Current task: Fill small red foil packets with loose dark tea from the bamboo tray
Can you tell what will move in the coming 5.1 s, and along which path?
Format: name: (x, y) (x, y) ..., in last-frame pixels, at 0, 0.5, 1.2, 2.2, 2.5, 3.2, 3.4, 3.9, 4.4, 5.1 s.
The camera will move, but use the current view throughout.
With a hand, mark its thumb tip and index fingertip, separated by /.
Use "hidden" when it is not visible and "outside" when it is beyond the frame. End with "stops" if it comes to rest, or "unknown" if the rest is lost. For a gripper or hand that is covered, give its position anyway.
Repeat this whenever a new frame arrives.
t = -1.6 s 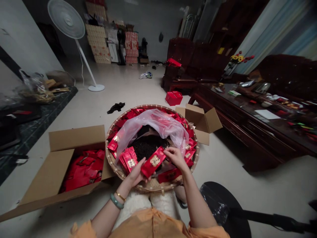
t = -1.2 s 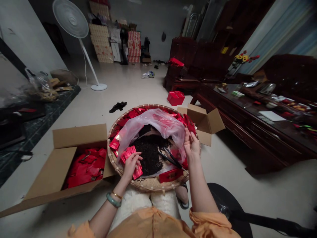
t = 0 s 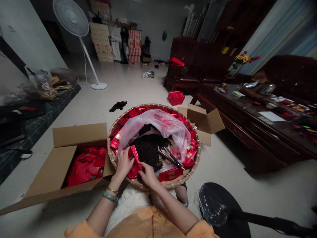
red foil packet with gold label: (135, 161) (143, 159) (139, 166) (144, 161) (144, 166) (145, 171) (145, 170) (149, 160) (150, 161) (152, 160)
left hand: (132, 157)/(130, 146) (136, 157)/(138, 153) (137, 166)/(139, 164) (143, 156)/(143, 155) (145, 158)/(143, 158) (147, 162)/(146, 163) (147, 161)/(146, 161) (146, 161)/(146, 158) (145, 154)/(145, 163) (148, 154)/(150, 153)
right hand: (140, 172)/(137, 163) (149, 156)/(148, 154) (146, 165)/(144, 162) (153, 159)/(152, 150) (154, 157)/(152, 149) (152, 158)/(153, 160) (153, 159)/(153, 162) (153, 161)/(150, 159) (154, 164)/(149, 161) (160, 152)/(152, 159)

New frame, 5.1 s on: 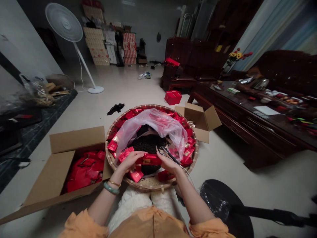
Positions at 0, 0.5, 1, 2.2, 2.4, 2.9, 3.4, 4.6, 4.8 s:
red foil packet with gold label: (149, 160) (148, 159) (150, 157) (138, 151) stops
handful of dark tea leaves: hidden hidden hidden hidden hidden hidden (151, 152) (157, 148) (157, 149)
left hand: (145, 154)/(147, 154) (141, 151)/(143, 150) (146, 161)/(149, 151) (138, 155)/(136, 147) (137, 154)/(135, 147) (137, 154)/(134, 147) (137, 154)/(135, 146) stops
right hand: (157, 152)/(150, 159) (160, 149)/(152, 156) (159, 145)/(150, 153) (151, 144)/(155, 134) (151, 146)/(152, 136) (150, 149)/(147, 142) (150, 158)/(150, 148) (159, 143)/(157, 142) (161, 144)/(158, 143)

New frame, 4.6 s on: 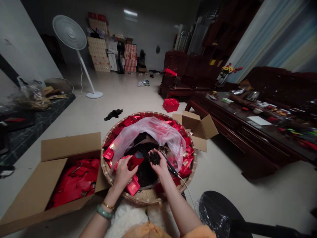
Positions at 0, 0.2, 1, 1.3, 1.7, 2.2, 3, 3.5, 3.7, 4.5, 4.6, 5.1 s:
red foil packet with gold label: (135, 161) (136, 161) (138, 162) (140, 163) (143, 162) (144, 160) (146, 164) (144, 165) (144, 164) (142, 165) (141, 165) (138, 163)
handful of dark tea leaves: (155, 157) (155, 157) (157, 155) (158, 153) (162, 148) (153, 150) (153, 152) (152, 157) hidden hidden hidden hidden
left hand: (136, 164)/(133, 156) (136, 164)/(133, 156) (138, 166)/(135, 158) (139, 166)/(137, 158) (142, 165)/(140, 158) (145, 164)/(143, 155) (146, 167)/(145, 157) (145, 167)/(144, 157) (146, 168)/(144, 157) (144, 167)/(141, 159) (144, 167)/(141, 159) (142, 163)/(136, 156)
right hand: (157, 152)/(155, 150) (159, 152)/(156, 151) (161, 148)/(159, 148) (162, 147)/(160, 147) (167, 141)/(165, 142) (161, 141)/(154, 143) (160, 142)/(153, 144) (158, 143)/(150, 145) (156, 144)/(148, 144) (149, 160)/(146, 151) (148, 161)/(145, 151) (153, 158)/(149, 150)

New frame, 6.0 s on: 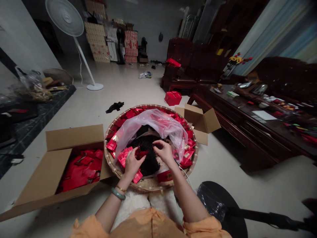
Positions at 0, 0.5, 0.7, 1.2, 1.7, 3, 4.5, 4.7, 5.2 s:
red foil packet with gold label: (141, 154) (140, 154) (140, 154) (142, 155) (141, 156) (143, 158) (143, 165) (146, 164) (146, 163)
left hand: (144, 155)/(139, 148) (143, 155)/(138, 147) (143, 155)/(137, 147) (144, 156)/(141, 145) (143, 157)/(139, 148) (147, 160)/(146, 155) (145, 151)/(146, 153) (151, 157)/(151, 155) (152, 159)/(150, 159)
right hand: (154, 148)/(151, 145) (151, 145)/(149, 142) (148, 150)/(149, 140) (147, 149)/(144, 142) (143, 155)/(142, 151) (150, 151)/(143, 145) (148, 151)/(148, 152) (151, 149)/(152, 151) (151, 148)/(151, 148)

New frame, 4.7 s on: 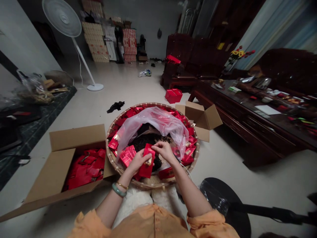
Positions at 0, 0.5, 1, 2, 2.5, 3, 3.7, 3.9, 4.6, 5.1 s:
red foil packet with gold label: (147, 161) (147, 160) (145, 163) (148, 164) (146, 160) (142, 157) (147, 155) stops
left hand: (152, 155)/(151, 153) (153, 157)/(151, 157) (143, 151)/(150, 160) (147, 157)/(152, 161) (142, 158)/(148, 157) (144, 162)/(142, 151) (148, 160)/(150, 149) (149, 160)/(151, 149) (146, 155)/(148, 155) (144, 155)/(149, 154)
right hand: (151, 147)/(152, 149) (152, 146)/(152, 146) (151, 153)/(149, 148) (152, 166)/(149, 167) (157, 143)/(153, 141) (154, 149)/(152, 144) (153, 145)/(154, 144) (155, 145)/(156, 142) (150, 149)/(151, 146) (155, 151)/(146, 149)

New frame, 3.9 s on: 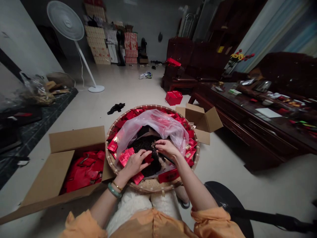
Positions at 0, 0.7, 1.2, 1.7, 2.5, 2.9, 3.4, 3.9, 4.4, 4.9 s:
red foil packet with gold label: (148, 158) (148, 155) (148, 158) (147, 160) (147, 165) (148, 164) (149, 168) (147, 163) (148, 169) (147, 167)
black handheld heat sealer: (174, 159) (174, 159) (174, 159) (174, 159) (174, 159) (174, 159) (174, 159) (167, 153) (162, 154) (159, 153)
left hand: (149, 163)/(151, 152) (145, 158)/(148, 158) (144, 158)/(149, 157) (142, 154)/(146, 158) (149, 152)/(148, 152) (155, 161)/(154, 160) (151, 157)/(154, 162) (152, 162)/(149, 160) (156, 166)/(154, 162) (146, 156)/(153, 163)
right hand: (155, 147)/(156, 145) (150, 152)/(151, 149) (155, 153)/(146, 151) (147, 159)/(143, 150) (151, 153)/(154, 155) (151, 151)/(153, 151) (153, 146)/(156, 154) (166, 157)/(169, 150) (156, 156)/(156, 154) (156, 155)/(155, 155)

